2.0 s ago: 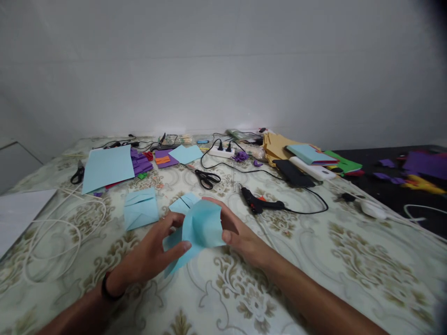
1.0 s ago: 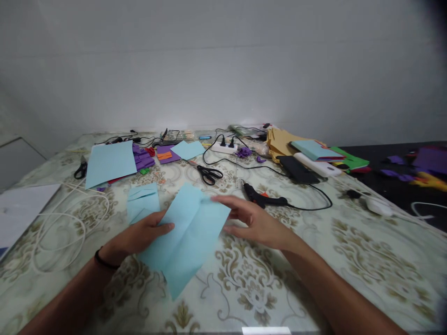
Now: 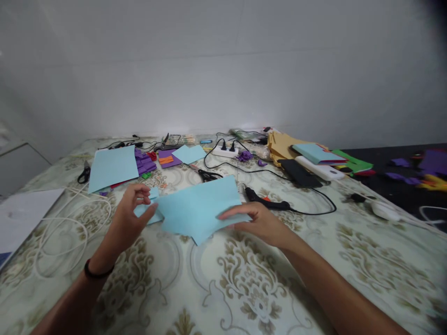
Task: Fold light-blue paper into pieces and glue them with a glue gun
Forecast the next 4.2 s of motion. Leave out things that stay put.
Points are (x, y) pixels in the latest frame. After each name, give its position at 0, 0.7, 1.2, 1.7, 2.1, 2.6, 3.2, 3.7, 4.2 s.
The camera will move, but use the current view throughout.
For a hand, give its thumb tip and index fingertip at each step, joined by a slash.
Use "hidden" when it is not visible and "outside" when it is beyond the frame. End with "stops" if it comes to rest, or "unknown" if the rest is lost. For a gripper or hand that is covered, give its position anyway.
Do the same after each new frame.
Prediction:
light-blue paper sheet: (199, 207) (202, 207) (200, 209) (198, 204) (203, 216) (204, 224) (210, 289) (205, 268) (214, 280)
left hand: (158, 206)/(152, 192) (173, 223)/(169, 217) (169, 213)/(169, 207) (176, 218)/(158, 195) (183, 227)/(166, 194) (181, 228)/(185, 217) (191, 240)/(192, 225) (185, 225)/(178, 219) (188, 241)/(190, 233)
right hand: (224, 227)/(218, 221) (226, 224)/(219, 217) (223, 212)/(218, 220) (221, 212)/(223, 216) (223, 208)/(231, 196) (219, 211)/(220, 215) (198, 254)/(200, 259) (202, 256)/(195, 230) (208, 260)/(195, 237)

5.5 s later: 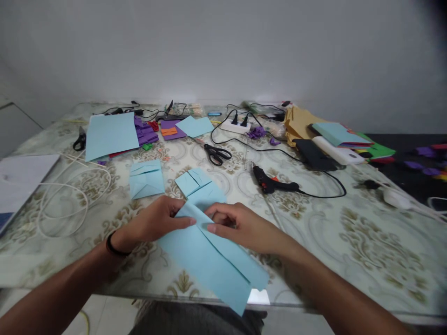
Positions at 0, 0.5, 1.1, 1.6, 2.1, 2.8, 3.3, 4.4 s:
light-blue paper sheet: (212, 257) (217, 266) (219, 270) (213, 257) (211, 254) (198, 225) (194, 221) (206, 237)
left hand: (197, 220)/(191, 226) (202, 224)/(192, 235) (204, 226)/(195, 236) (198, 217)/(178, 225) (198, 222)/(190, 225) (182, 200)/(177, 202) (179, 195)/(175, 197) (193, 211)/(188, 209)
right hand: (206, 228)/(207, 226) (199, 221)/(213, 230) (200, 215)/(212, 229) (201, 220)/(220, 229) (200, 231)/(213, 236) (220, 216)/(229, 225) (228, 217)/(236, 221) (213, 221)/(219, 225)

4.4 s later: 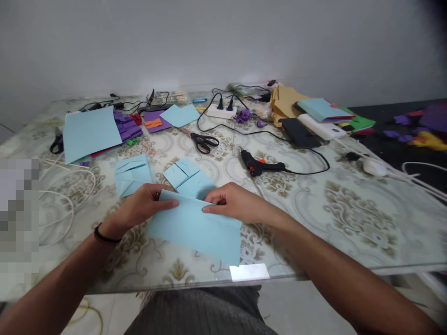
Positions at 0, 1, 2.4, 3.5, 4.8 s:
light-blue paper sheet: (196, 226) (198, 242) stops
left hand: (181, 203)/(177, 202) (185, 218)/(189, 217) (180, 218)/(194, 232) (186, 261)/(192, 227) (175, 236)/(183, 229)
right hand: (202, 210)/(209, 213) (202, 222)/(204, 225) (199, 222)/(192, 227) (226, 236)/(199, 232) (250, 237)/(235, 242)

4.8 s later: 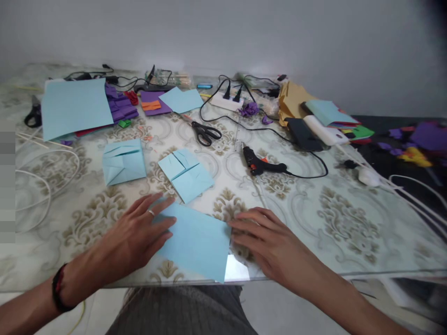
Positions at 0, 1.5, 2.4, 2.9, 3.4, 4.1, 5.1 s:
light-blue paper sheet: (191, 240) (182, 214) (187, 226) (199, 216) (195, 230) (175, 216) (186, 237)
left hand: (166, 231)/(174, 224) (172, 190)/(174, 195) (181, 203)/(185, 208) (165, 190)/(168, 195) (173, 203)/(177, 209) (159, 193)/(155, 198) (169, 212)/(173, 217)
right hand: (245, 237)/(229, 241) (235, 181)/(233, 182) (191, 205)/(193, 207) (209, 194)/(207, 200) (194, 204)/(191, 207) (218, 194)/(216, 198) (191, 211)/(188, 214)

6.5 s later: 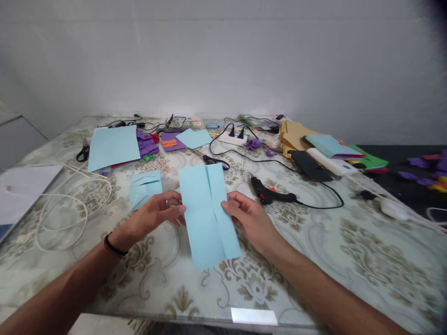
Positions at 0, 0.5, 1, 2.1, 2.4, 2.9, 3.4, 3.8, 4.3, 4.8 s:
light-blue paper sheet: (208, 215) (191, 252) (207, 201) (191, 239) (184, 262) (187, 266) (184, 262) (199, 265) (189, 268) (192, 263)
left hand: (188, 207)/(188, 209) (187, 238)/(179, 245) (174, 195)/(172, 202) (190, 218)/(190, 226) (191, 239)/(190, 251) (198, 247)/(190, 258) unknown
right hand: (220, 202)/(225, 207) (214, 226)/(214, 227) (235, 194)/(231, 194) (222, 227)/(218, 186) (234, 251)/(211, 229) (220, 266)/(211, 261) (209, 245)/(210, 239) (230, 239)/(220, 237) (220, 291)/(205, 275) (209, 244)/(223, 244)

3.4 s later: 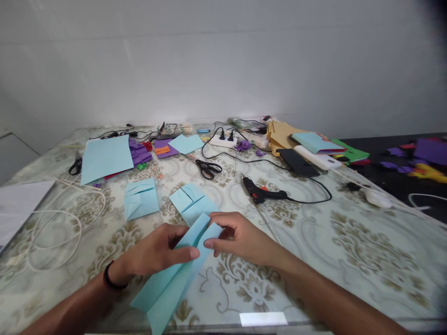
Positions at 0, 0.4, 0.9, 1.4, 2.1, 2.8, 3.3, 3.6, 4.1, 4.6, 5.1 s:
light-blue paper sheet: (179, 270) (193, 271) (185, 275) (188, 270) (191, 263) (205, 272) (218, 278) (218, 279) (213, 256) (205, 242) (199, 236)
right hand: (202, 250)/(205, 244) (221, 242)/(213, 240) (216, 296)/(201, 281) (202, 248)/(217, 248) (205, 225)/(209, 213) (202, 231)/(214, 236) (205, 223)/(224, 235) (202, 228)/(225, 238) (200, 232)/(218, 240) (198, 235)/(217, 237) (201, 229)/(204, 232)

